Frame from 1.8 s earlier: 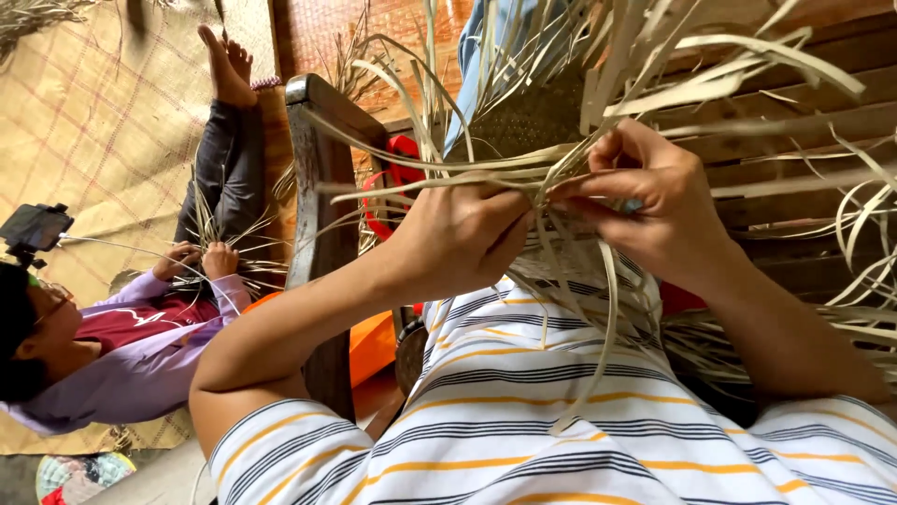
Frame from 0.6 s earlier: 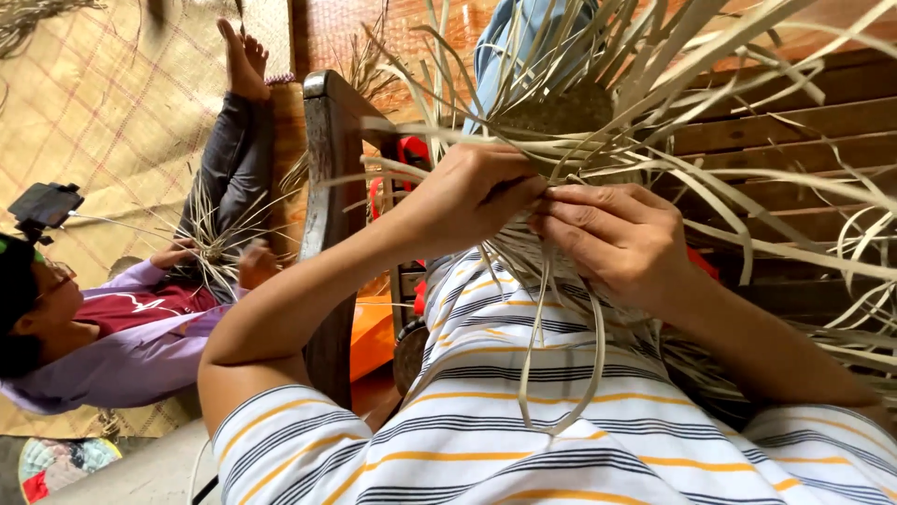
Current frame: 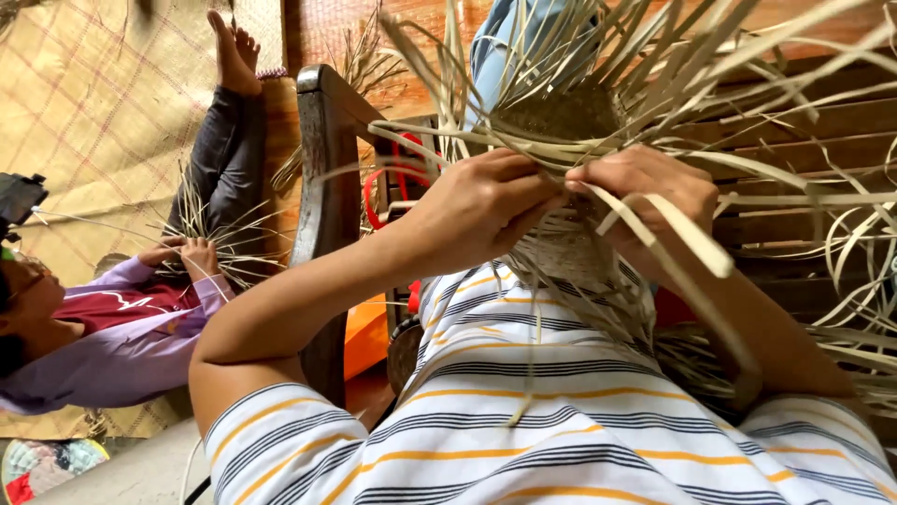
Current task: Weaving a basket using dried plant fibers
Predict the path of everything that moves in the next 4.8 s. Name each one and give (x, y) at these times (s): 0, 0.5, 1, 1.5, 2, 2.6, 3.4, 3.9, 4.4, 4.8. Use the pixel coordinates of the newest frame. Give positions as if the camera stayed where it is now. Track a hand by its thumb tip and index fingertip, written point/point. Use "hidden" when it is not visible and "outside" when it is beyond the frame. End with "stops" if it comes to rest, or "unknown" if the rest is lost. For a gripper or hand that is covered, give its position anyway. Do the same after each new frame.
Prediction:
partly woven fiber basket: (563, 185) (566, 189) (563, 186) (555, 188) (558, 185) (566, 187) (573, 176) (609, 97) (529, 148) (533, 169)
left hand: (554, 202)/(552, 203) (550, 187)/(541, 198) (548, 188)/(537, 198) (552, 190)/(531, 202) (555, 196)/(540, 210) (558, 190)/(533, 203) (555, 185)/(533, 187) (593, 57)/(551, 92) (526, 126)/(486, 148) (535, 160)/(537, 152)
right hand: (574, 200)/(564, 182) (571, 189)/(581, 161) (566, 204)/(567, 206) (579, 214)/(570, 202) (576, 191)/(568, 183) (603, 203)/(602, 174) (557, 283)/(559, 272) (653, 410)/(632, 302) (519, 311)/(496, 307) (559, 178)/(563, 157)

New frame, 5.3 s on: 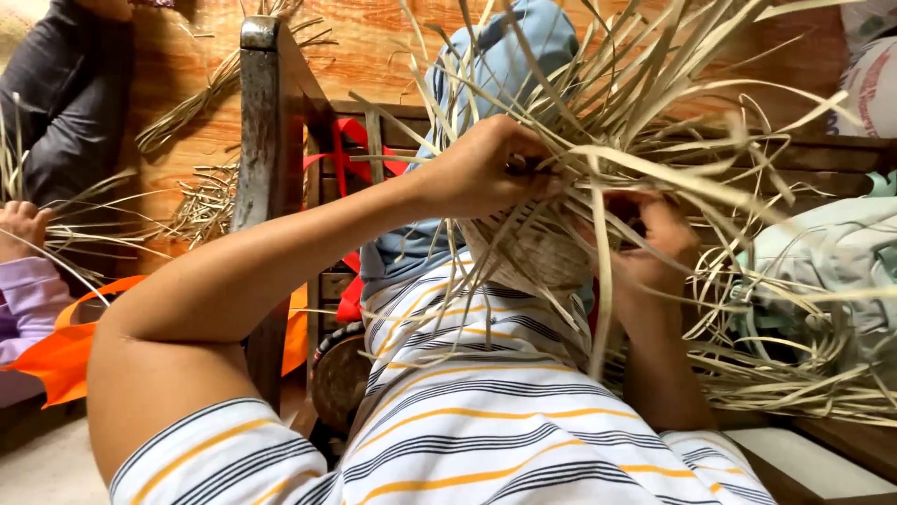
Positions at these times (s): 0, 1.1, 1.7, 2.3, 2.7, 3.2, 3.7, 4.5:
partly woven fiber basket: (558, 199) (548, 205) (556, 209) (557, 220) (570, 224) (568, 211) (543, 222) (530, 217)
left hand: (560, 191)/(558, 190) (538, 187)/(536, 183) (556, 176)/(532, 186) (542, 201)/(539, 202) (543, 203)/(530, 222) (538, 197)/(523, 210) (529, 204)/(505, 208) (526, 193)/(504, 191)
right hand: (579, 228)/(596, 184) (585, 191)/(612, 176) (561, 188)/(565, 190) (544, 195)/(568, 149) (576, 198)/(619, 174) (510, 259)/(538, 246) (538, 249)/(549, 236) (573, 244)/(564, 246)

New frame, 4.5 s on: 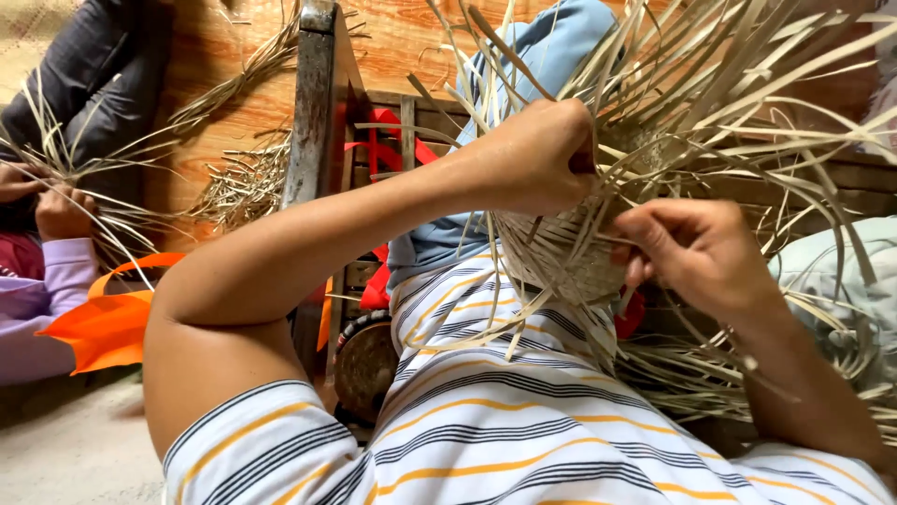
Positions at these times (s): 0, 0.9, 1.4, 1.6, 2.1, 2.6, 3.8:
partly woven fiber basket: (577, 203) (606, 214) (621, 207) (625, 206) (619, 209) (627, 213) (636, 202)
left hand: (575, 179)/(555, 176) (593, 204)/(558, 202) (597, 199)/(572, 214) (600, 204)/(586, 225) (599, 196)/(590, 219) (590, 209)/(577, 218) (607, 196)/(598, 208)
right hand: (621, 232)/(609, 235) (617, 219)/(622, 206) (615, 232)/(616, 216) (608, 232)/(614, 212) (600, 233)/(613, 223) (612, 224)/(617, 201) (630, 223)/(632, 211)

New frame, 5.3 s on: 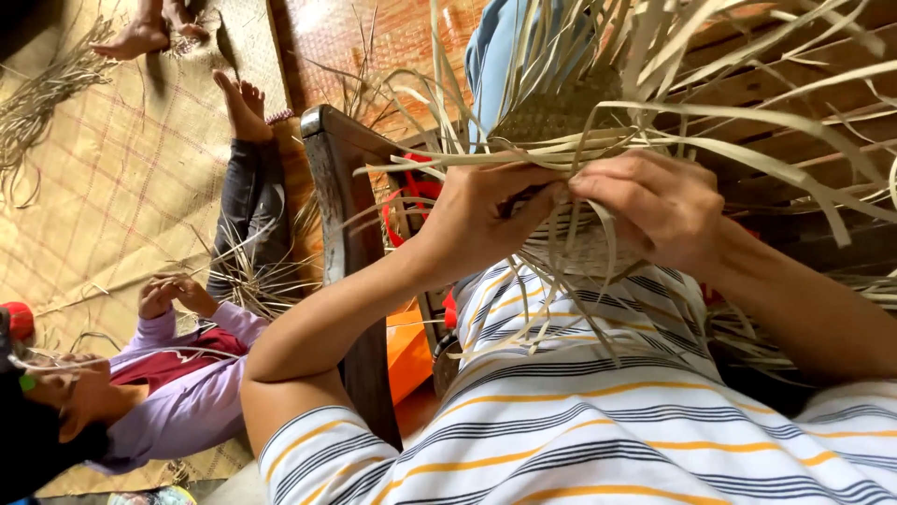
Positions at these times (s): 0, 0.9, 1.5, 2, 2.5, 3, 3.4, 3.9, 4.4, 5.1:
partly woven fiber basket: (572, 185) (599, 183) (604, 184) (591, 166) (586, 182) (590, 200) (578, 191) (568, 183) (578, 187) (579, 186)
left hand: (556, 186)/(568, 179) (563, 188)/(565, 185) (560, 180)/(568, 176) (557, 167)/(557, 161) (557, 167)/(549, 184) (578, 189)/(560, 192) (562, 190)/(569, 201) (563, 206)/(561, 198) (563, 197)/(574, 173) (548, 169)/(536, 186)
right hand: (582, 193)/(568, 187) (602, 187)/(603, 166) (595, 161)/(586, 138) (582, 188)/(583, 185) (576, 191)/(569, 173) (592, 189)/(593, 185) (576, 215)/(574, 196) (575, 198)/(571, 182) (578, 175)/(578, 174) (666, 28)/(666, 46)

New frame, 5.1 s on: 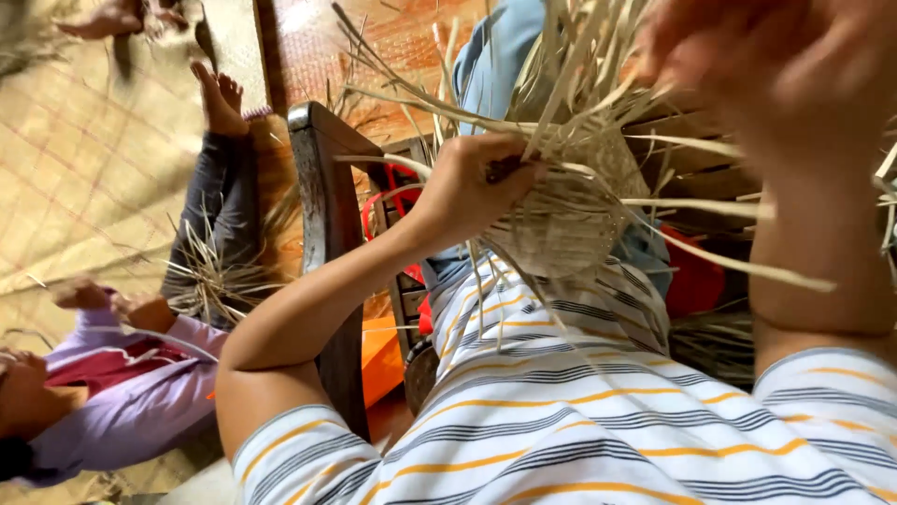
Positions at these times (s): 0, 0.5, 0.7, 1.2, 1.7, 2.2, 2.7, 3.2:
partly woven fiber basket: (568, 189) (564, 191) (568, 196) (548, 193) stops
left hand: (540, 172)/(527, 187) (543, 188)/(554, 175) (557, 194)/(550, 181) (546, 182)/(537, 201) (550, 181)/(507, 205) (549, 195)/(514, 207) (554, 193)/(528, 203) (541, 191)/(531, 176)
right hand: (659, 45)/(658, 61) (581, 207)/(587, 178) (583, 193)/(583, 172) (551, 235)/(554, 220) (571, 196)/(576, 185) (568, 200)/(582, 201) (565, 199)/(564, 184) (568, 199)/(564, 190)

